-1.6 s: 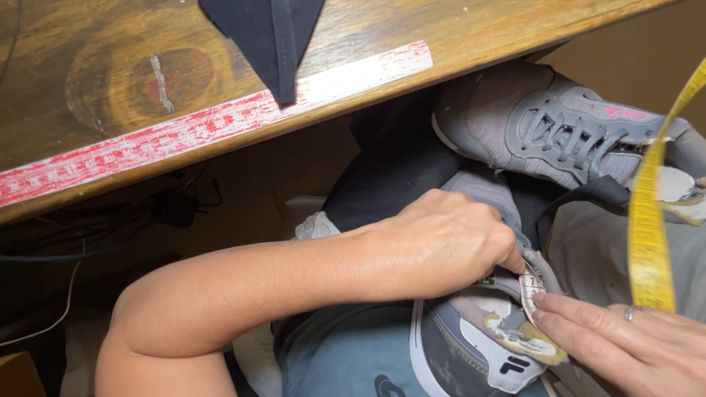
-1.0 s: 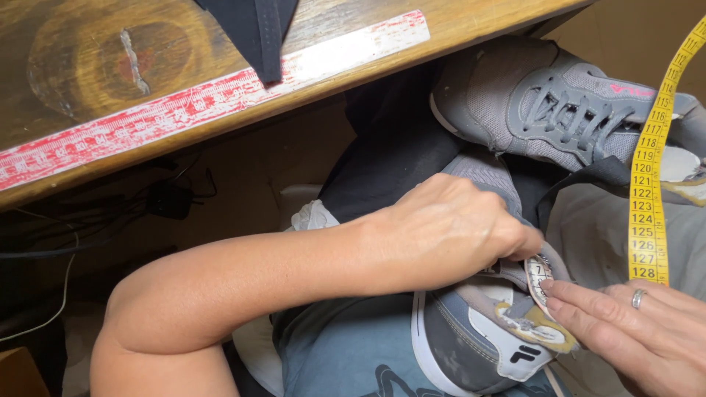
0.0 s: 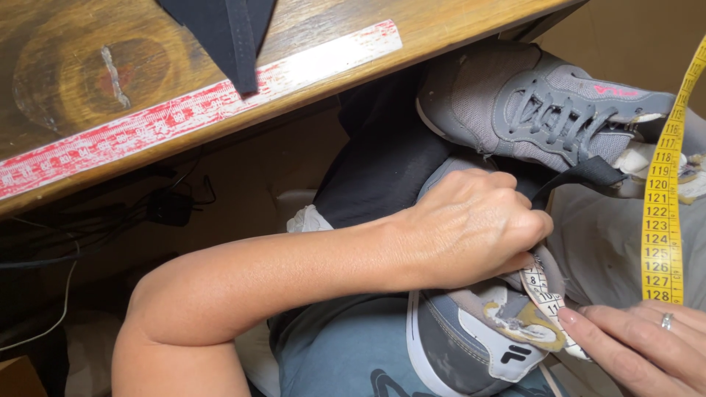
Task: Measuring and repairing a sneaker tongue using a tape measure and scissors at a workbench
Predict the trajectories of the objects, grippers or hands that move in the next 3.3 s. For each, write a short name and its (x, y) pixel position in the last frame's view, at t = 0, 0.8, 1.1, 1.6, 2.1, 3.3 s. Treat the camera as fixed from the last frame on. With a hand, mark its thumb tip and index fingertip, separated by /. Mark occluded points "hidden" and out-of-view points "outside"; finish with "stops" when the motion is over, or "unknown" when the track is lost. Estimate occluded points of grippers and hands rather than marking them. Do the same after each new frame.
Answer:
yellow and white tape measure: (661, 237) (637, 234) (623, 227) (625, 223) (609, 219) (631, 84)
gray sneaker with torn white heel: (480, 309) (473, 310) (470, 307) (474, 303) (472, 303) (478, 269)
left hand: (525, 255)/(510, 233) (544, 238)/(515, 258) (511, 244)/(491, 253) (509, 273)/(491, 244) (549, 303)/(552, 248) (498, 141)/(498, 95)
right hand: (590, 386)/(561, 309) (592, 362)/(555, 313) (594, 363)/(553, 309) (599, 351)/(558, 307) (648, 330)/(677, 303) (586, 164)/(569, 156)

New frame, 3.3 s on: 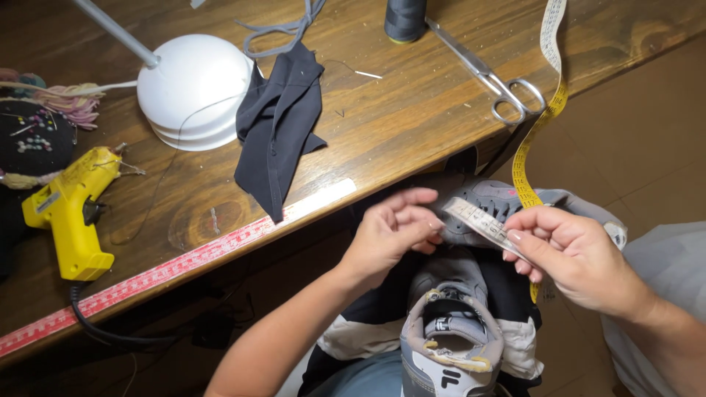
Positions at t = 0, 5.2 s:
right hand: (515, 237)/(505, 233) outside

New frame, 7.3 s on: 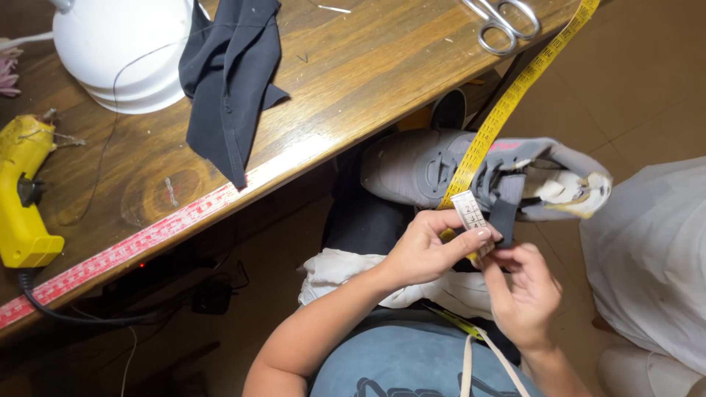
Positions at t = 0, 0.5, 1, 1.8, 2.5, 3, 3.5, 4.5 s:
yellow and white tape measure: (474, 158) (474, 167) (487, 182) (482, 201) (476, 197) (478, 194) (475, 202) (474, 204)
black fabric strip: (504, 221) (491, 237) (511, 263) (498, 277) (494, 278) (491, 275) (470, 280) (479, 275)
left hand: (485, 234)/(497, 235) (470, 273)/(476, 278) (484, 273)/(480, 277) (481, 274)/(466, 297) (481, 271)/(468, 294) (483, 266)/(474, 285) (445, 289)/(446, 293) (453, 274)/(455, 284)
right hand: (487, 257)/(495, 251) (494, 248)/(488, 242) (464, 288)/(459, 300) (484, 278)/(492, 277) (485, 275)/(495, 257) (484, 272)/(492, 256) (489, 266)/(493, 256) (487, 275)/(506, 255)

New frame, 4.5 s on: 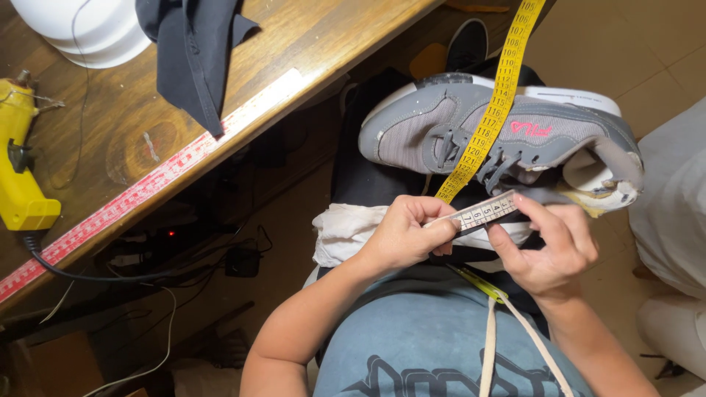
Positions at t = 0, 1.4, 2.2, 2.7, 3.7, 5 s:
yellow and white tape measure: (482, 143) (468, 100) (468, 104) (464, 116) (468, 120) (467, 110)
metal scissors: outside outside outside outside (529, 263) (463, 6)
black fabric strip: (485, 221) (477, 192) (495, 188) (489, 195) (488, 202) (438, 237)
left hand: (458, 222)/(461, 232) (422, 149)/(426, 119) (476, 195)/(473, 197) (469, 207)/(463, 210) (468, 215)/(460, 221) (429, 234)/(428, 230)
right hand: (496, 221)/(519, 198) (487, 187)/(490, 189) outside outside (527, 317)/(537, 303) (531, 41)/(505, 51)

